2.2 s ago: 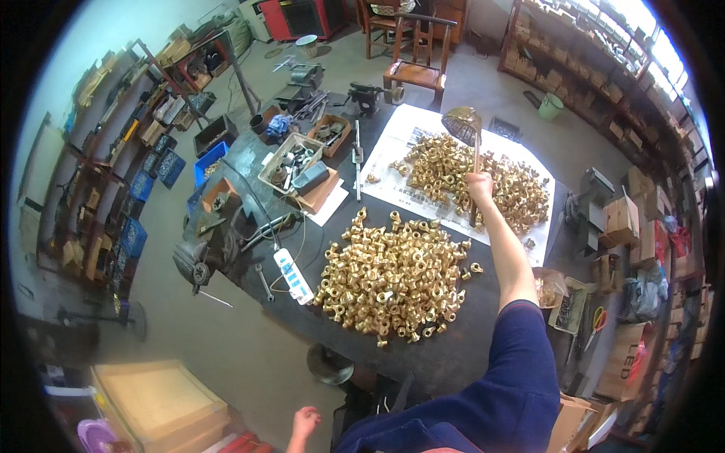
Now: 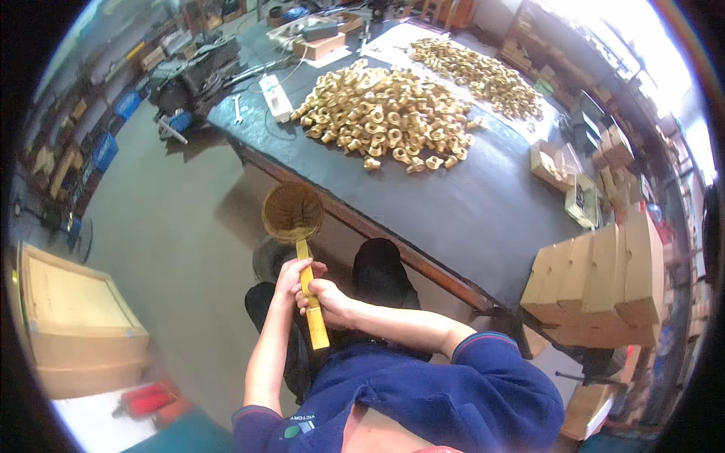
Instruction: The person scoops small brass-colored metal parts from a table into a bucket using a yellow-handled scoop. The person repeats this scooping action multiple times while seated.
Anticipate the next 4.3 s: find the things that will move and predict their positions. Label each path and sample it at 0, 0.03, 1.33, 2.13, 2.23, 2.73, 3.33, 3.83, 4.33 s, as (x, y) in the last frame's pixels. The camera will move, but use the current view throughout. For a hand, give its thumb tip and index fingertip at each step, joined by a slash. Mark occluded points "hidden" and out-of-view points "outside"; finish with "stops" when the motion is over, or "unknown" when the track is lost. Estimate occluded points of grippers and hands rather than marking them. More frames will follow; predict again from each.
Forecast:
yellow-handled wire scoop: (302, 249) (305, 252) (348, 271) (369, 284) (367, 283) (362, 279) (368, 281) (376, 280) (379, 279)
left hand: (308, 258)/(315, 260) (309, 260)/(317, 262) (342, 294)/(348, 293) (366, 299)/(374, 297) (364, 297)/(373, 296) (362, 294)/(369, 293) (373, 290)/(380, 292) (381, 290)/(387, 297) (382, 290)/(387, 297)
right hand: (307, 290)/(297, 290) (309, 293)/(299, 294) (464, 117)/(457, 105) (466, 153)/(467, 136) (466, 155)/(467, 137) (465, 168)/(467, 151) (473, 178)/(473, 158) (459, 172)/(461, 158) (464, 181)/(458, 164)

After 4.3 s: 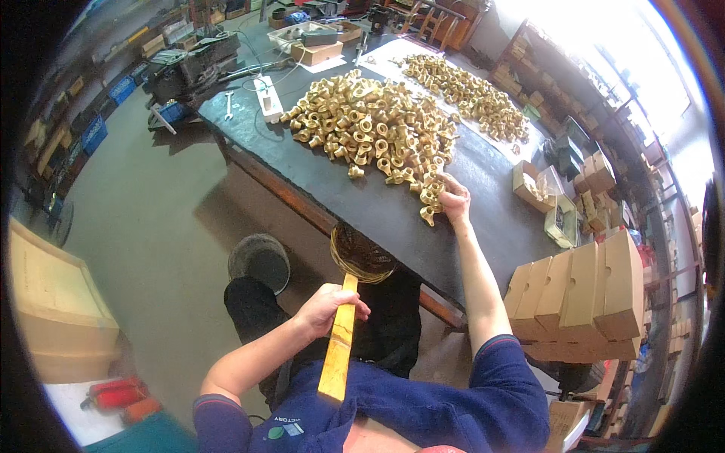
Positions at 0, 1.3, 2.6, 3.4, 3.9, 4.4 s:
yellow-handled wire scoop: (350, 283) (349, 285) (350, 284) (342, 288) (337, 281) (330, 274)
bunch of brass fittings: (431, 199) (404, 209) (399, 215) (354, 246) (349, 250) (341, 246)
left hand: (353, 294)/(358, 302) (358, 286)/(360, 296) (359, 289)/(361, 297) (353, 291)/(354, 298) (342, 292)/(342, 300) (333, 286)/(338, 291)
right hand: (439, 193)/(434, 176) (415, 206)/(416, 185) (409, 217)/(410, 201) (368, 261)/(368, 246) (434, 197)/(425, 177) (446, 125)/(445, 113)

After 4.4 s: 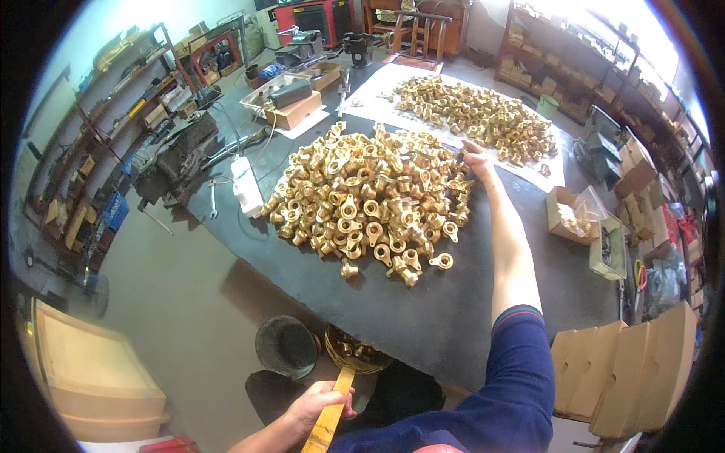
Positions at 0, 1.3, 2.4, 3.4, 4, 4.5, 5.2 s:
yellow-handled wire scoop: (344, 379) (361, 398) (368, 404) (348, 398) (345, 395) (342, 397) (341, 405)
bunch of brass fittings: (355, 348) (372, 370) (375, 377) (355, 373) (349, 370) (355, 355) (338, 365)
left hand: (346, 396)/(355, 393) (369, 410)/(371, 413) (379, 413)/(380, 418) (358, 404)/(361, 411) (355, 399)/(357, 406) (354, 399)/(356, 408) (355, 411)/(356, 417)
right hand: (468, 157)/(465, 141) (465, 237)/(461, 216) (436, 304)/(441, 289) (457, 245)/(457, 221) (426, 266)/(430, 246) (395, 309)/(392, 291) (365, 363)/(347, 352)

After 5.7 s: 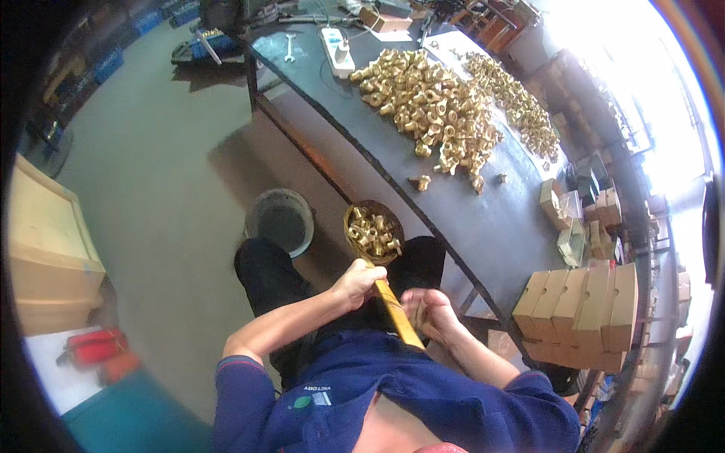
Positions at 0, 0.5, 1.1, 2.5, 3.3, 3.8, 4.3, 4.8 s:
yellow-handled wire scoop: (372, 270) (350, 259) (306, 230) (309, 261) (353, 264) (355, 272) (374, 272) (343, 279)
bunch of brass fittings: (373, 232) (338, 223) (279, 190) (320, 227) (374, 227) (372, 237) (391, 238) (344, 237)
left hand: (384, 272)/(383, 278) (366, 263)/(368, 267) (330, 239)/(333, 240) (319, 268)/(318, 270) (365, 276)/(363, 280) (367, 278)/(366, 283) (387, 283)/(387, 288) (358, 281)/(360, 285)
right hand: (419, 289)/(397, 293) (370, 288)/(363, 285) (344, 267)/(335, 275) (480, 199)/(488, 180) (455, 172)/(467, 149) (449, 192)/(451, 174) (412, 235)/(412, 223) (359, 243)/(353, 218)

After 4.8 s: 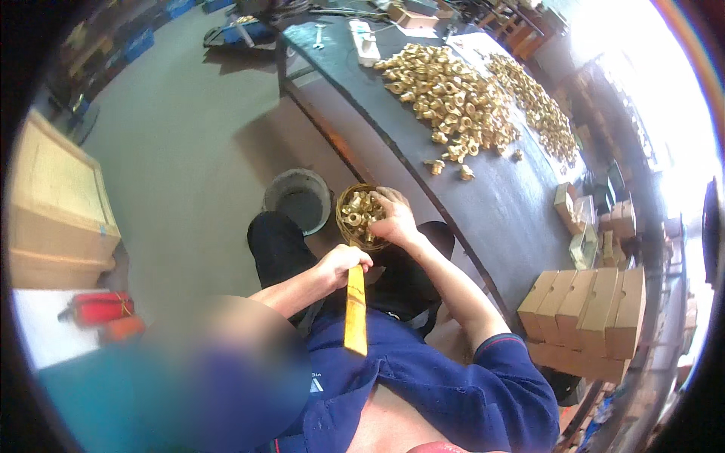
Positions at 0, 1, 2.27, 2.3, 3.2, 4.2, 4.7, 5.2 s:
yellow-handled wire scoop: (356, 255) (305, 231) (317, 227) (317, 228) (319, 222) (316, 227) (330, 219) (318, 235)
gray metal bucket: (297, 200) (297, 200) (302, 210) (301, 211) (306, 212) stops
bunch of brass fittings: (361, 214) (284, 200) (301, 206) (300, 206) (303, 200) (299, 205) stops
left hand: (371, 258)/(371, 262) (330, 231)/(328, 232) (273, 199)/(268, 194) (273, 199)/(268, 194) (277, 197)/(277, 192) (275, 191)/(275, 189) (278, 195)/(278, 190) (284, 194)/(283, 188)
right hand: (376, 222)/(373, 198) (338, 268)/(329, 264) (328, 241)/(325, 243) (328, 242)/(325, 243) (336, 248)/(333, 248) (330, 246)/(329, 247) (346, 231)/(350, 235) (336, 253)/(333, 254)

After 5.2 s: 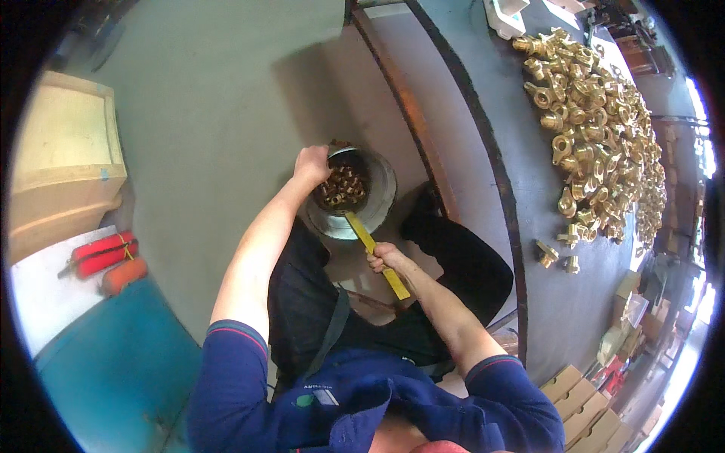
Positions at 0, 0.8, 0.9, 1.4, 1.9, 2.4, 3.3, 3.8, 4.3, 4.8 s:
right hand: (372, 253)/(368, 252) (370, 244)/(363, 249) (372, 242)/(364, 248) (366, 247)/(363, 247) stops

